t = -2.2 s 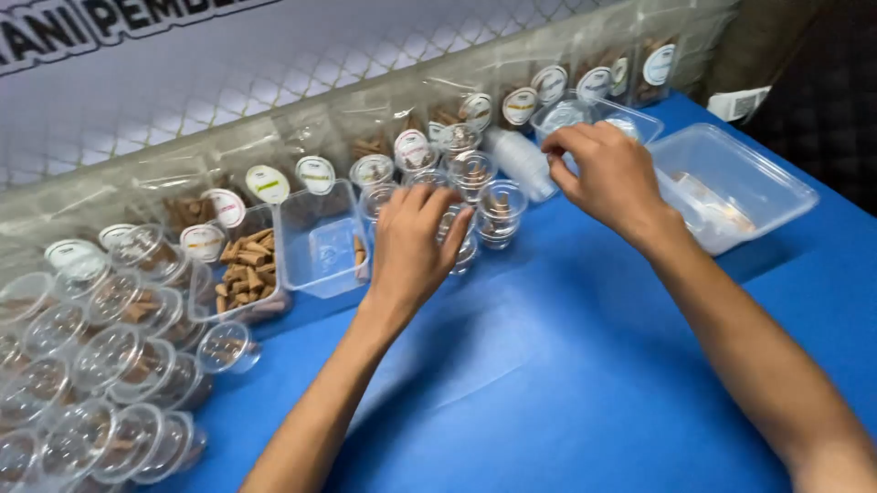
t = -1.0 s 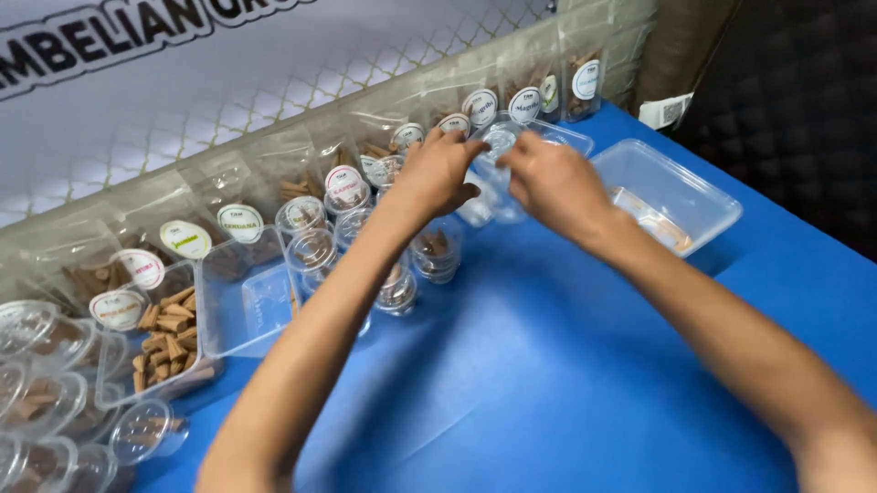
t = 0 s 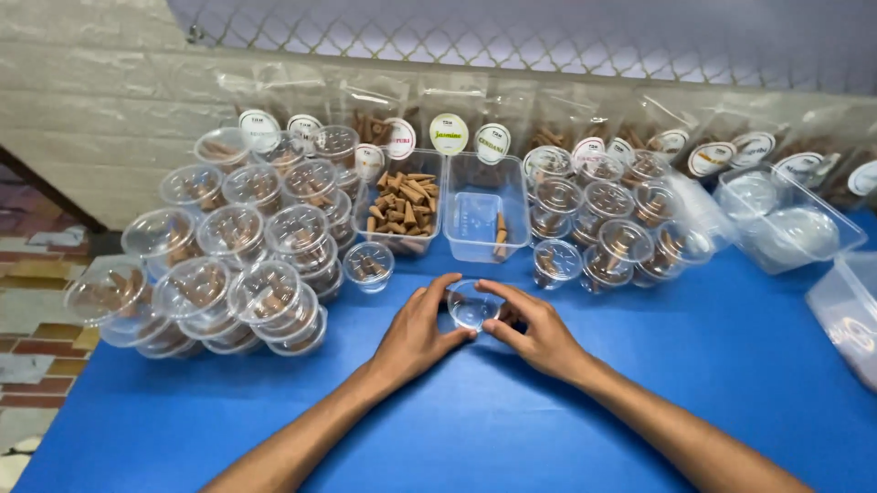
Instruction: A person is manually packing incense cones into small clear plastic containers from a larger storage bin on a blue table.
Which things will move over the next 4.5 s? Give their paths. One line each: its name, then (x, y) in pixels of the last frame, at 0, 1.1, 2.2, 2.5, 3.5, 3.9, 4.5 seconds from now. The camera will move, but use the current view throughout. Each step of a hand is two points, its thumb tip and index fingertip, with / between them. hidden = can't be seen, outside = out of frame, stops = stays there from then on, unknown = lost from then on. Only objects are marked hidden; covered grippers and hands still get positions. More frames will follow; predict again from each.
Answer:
right hand: (484, 325)/(479, 281) (494, 218)/(492, 221) (462, 305)/(458, 302) (458, 307)/(455, 304) (486, 236)/(484, 241) (471, 218)/(460, 209) (469, 303)/(467, 300)

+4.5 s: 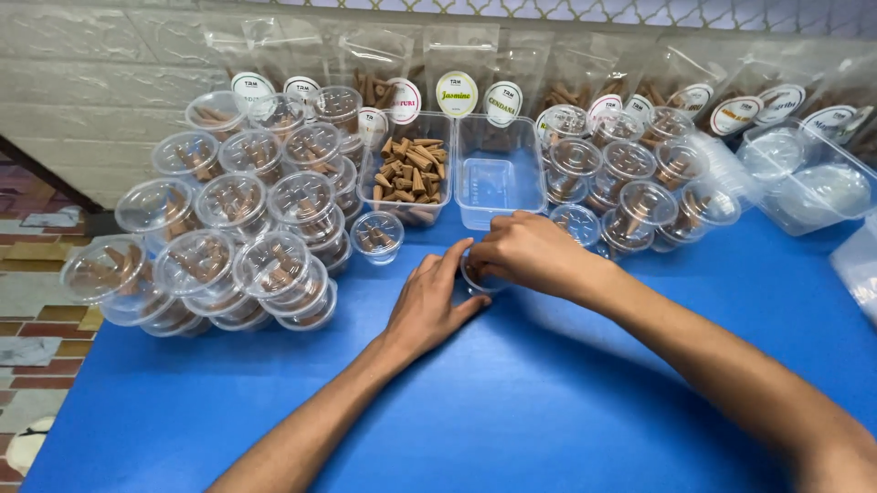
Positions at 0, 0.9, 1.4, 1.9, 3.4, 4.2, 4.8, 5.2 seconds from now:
left hand: (481, 304)/(467, 243) (482, 302)/(469, 240) (479, 302)/(468, 240) (480, 302)/(468, 240) (480, 302)/(470, 241) (480, 302)/(469, 242) (485, 302)/(471, 242) (491, 303)/(479, 256)
right hand: (488, 272)/(486, 268) (518, 204)/(510, 202) (504, 197)/(496, 190) (511, 205)/(498, 199) (490, 225)/(475, 216) (494, 271)/(489, 271) (491, 301)/(495, 230) (492, 299)/(497, 236)

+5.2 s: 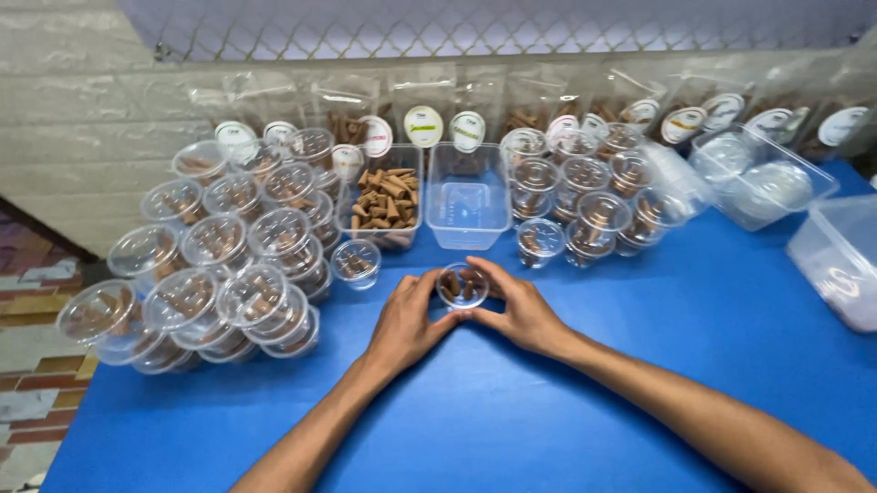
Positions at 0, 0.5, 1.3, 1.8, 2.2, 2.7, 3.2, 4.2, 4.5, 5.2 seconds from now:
small clear plastic cup: (462, 288) (624, 323) (806, 226) (790, 224) (776, 227) (772, 223) (778, 229) (490, 298) (503, 287) (503, 287)
round clear plastic lid: hidden hidden hidden hidden hidden (728, 149) (735, 146) (499, 279) (502, 281) (492, 257)
left hand: (464, 319)/(450, 275) (560, 352)/(545, 304) (730, 270)/(729, 223) (729, 271)/(727, 220) (725, 269)/(721, 218) (725, 267)/(719, 217) (724, 270)/(719, 217) (487, 324)/(476, 264) (497, 331)/(471, 257) (480, 279)/(480, 260)
right hand: (465, 315)/(465, 255) (562, 347)/(564, 288) (731, 273)/(753, 221) (743, 277)/(765, 219) (742, 160)/(747, 141) (728, 156)/(721, 145) (754, 145)/(752, 123) (521, 265)/(518, 253) (525, 267)/(524, 257) (525, 263)/(518, 244)

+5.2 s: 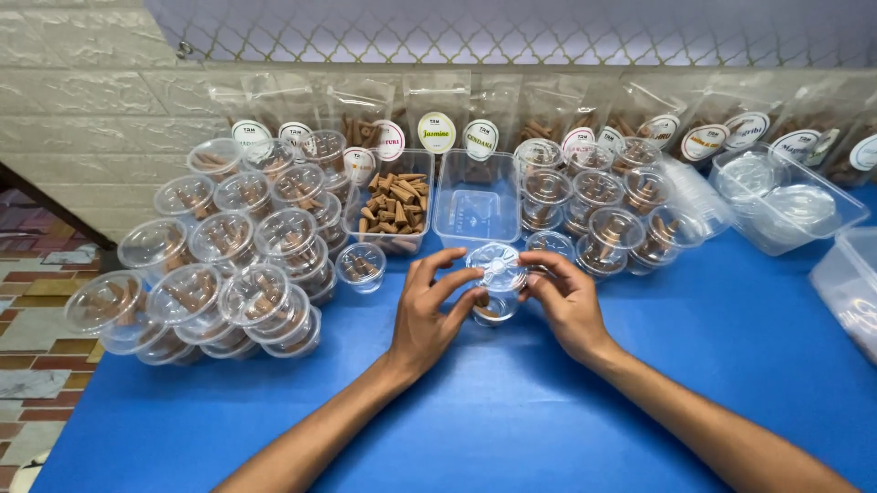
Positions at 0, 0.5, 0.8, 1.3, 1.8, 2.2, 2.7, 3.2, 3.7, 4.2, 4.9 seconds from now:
round clear plastic lid: (496, 267) (507, 269) (513, 277) (506, 284) stops
left hand: (482, 289)/(483, 270) (506, 267)/(505, 260) (511, 274)/(511, 265) (495, 266)/(494, 267) (503, 265)/(491, 273) (493, 267)/(482, 278) (494, 275)/(481, 283) (493, 276)/(482, 286) (492, 282)/(479, 286) (491, 281)/(479, 290) (498, 278)/(483, 291)
right hand: (530, 275)/(524, 255) (520, 266)/(516, 257) (520, 269)/(515, 260) (522, 261)/(509, 253) (511, 270)/(499, 260) (515, 267)/(505, 258) (512, 271)/(500, 260) (515, 272)/(502, 263) (513, 271)/(499, 263) (515, 270)/(500, 264) (518, 268)/(506, 262)

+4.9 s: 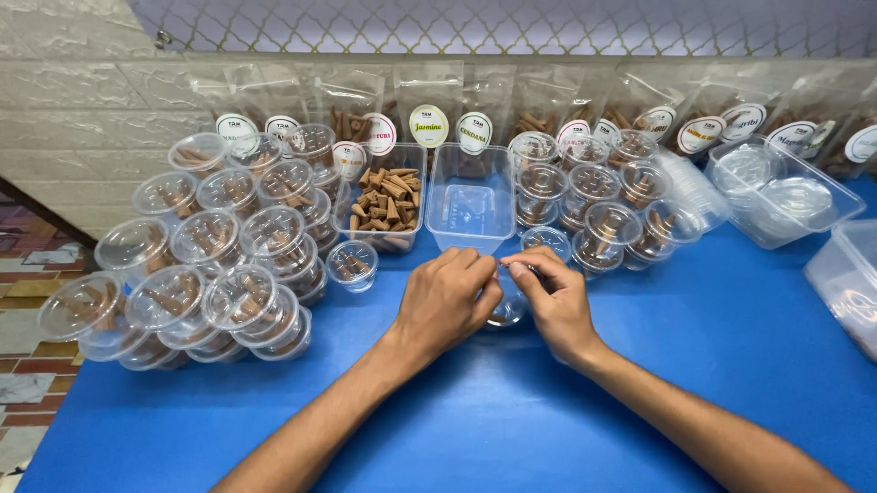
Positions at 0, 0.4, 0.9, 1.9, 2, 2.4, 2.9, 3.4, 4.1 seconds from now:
small clear plastic cup: (504, 308) (504, 308) (501, 297) (494, 300) (494, 300) (495, 299) (496, 292) (501, 300) (504, 301)
round clear plastic lid: (506, 283) (510, 273) (514, 261) (493, 294) (493, 294) (495, 294) (497, 282) (503, 284) (503, 285)
left hand: (494, 274)/(479, 288) (492, 277)/(469, 289) (499, 328)/(480, 260) (496, 322)/(479, 282) (495, 322)/(479, 285) (495, 318)/(480, 285) (497, 307)/(480, 280) (490, 295)/(494, 280) (495, 296)/(499, 281)
right hand: (514, 264)/(502, 258) (528, 257)/(514, 253) (527, 260)/(516, 246) (498, 300)/(486, 293) (498, 303)/(487, 295) (499, 316)/(487, 294) (507, 299)/(500, 279) (509, 290)/(502, 272) (506, 291)/(499, 277)

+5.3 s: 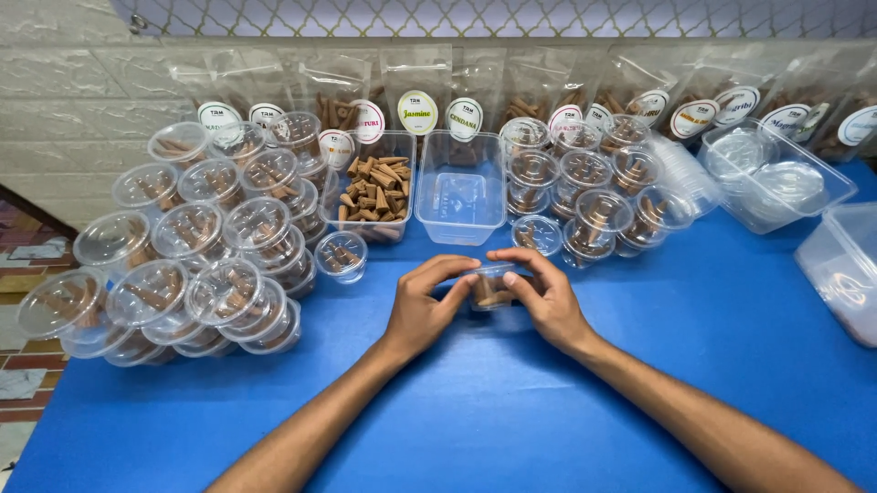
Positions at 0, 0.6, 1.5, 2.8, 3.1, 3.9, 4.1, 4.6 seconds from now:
small clear plastic cup: (491, 288) (484, 283) (465, 281) (539, 218) (540, 218) (524, 211) stops
round clear plastic lid: (491, 268) (484, 277) (466, 276) (541, 211) (541, 213) (527, 207) stops
left hand: (474, 277)/(480, 265) (482, 285)/(477, 280) (468, 312)/(467, 286) (549, 242)/(532, 224) (551, 243)/(533, 225) (709, 174)/(710, 170) (696, 179)/(696, 160) (704, 195)/(705, 181)
right hand: (507, 272)/(496, 252) (486, 301)/(480, 276) (487, 297)/(484, 284) (594, 244)/(600, 211) (595, 245)/(598, 210) (723, 204)/(734, 186) (711, 200)/(726, 187) (725, 188)/(730, 192)

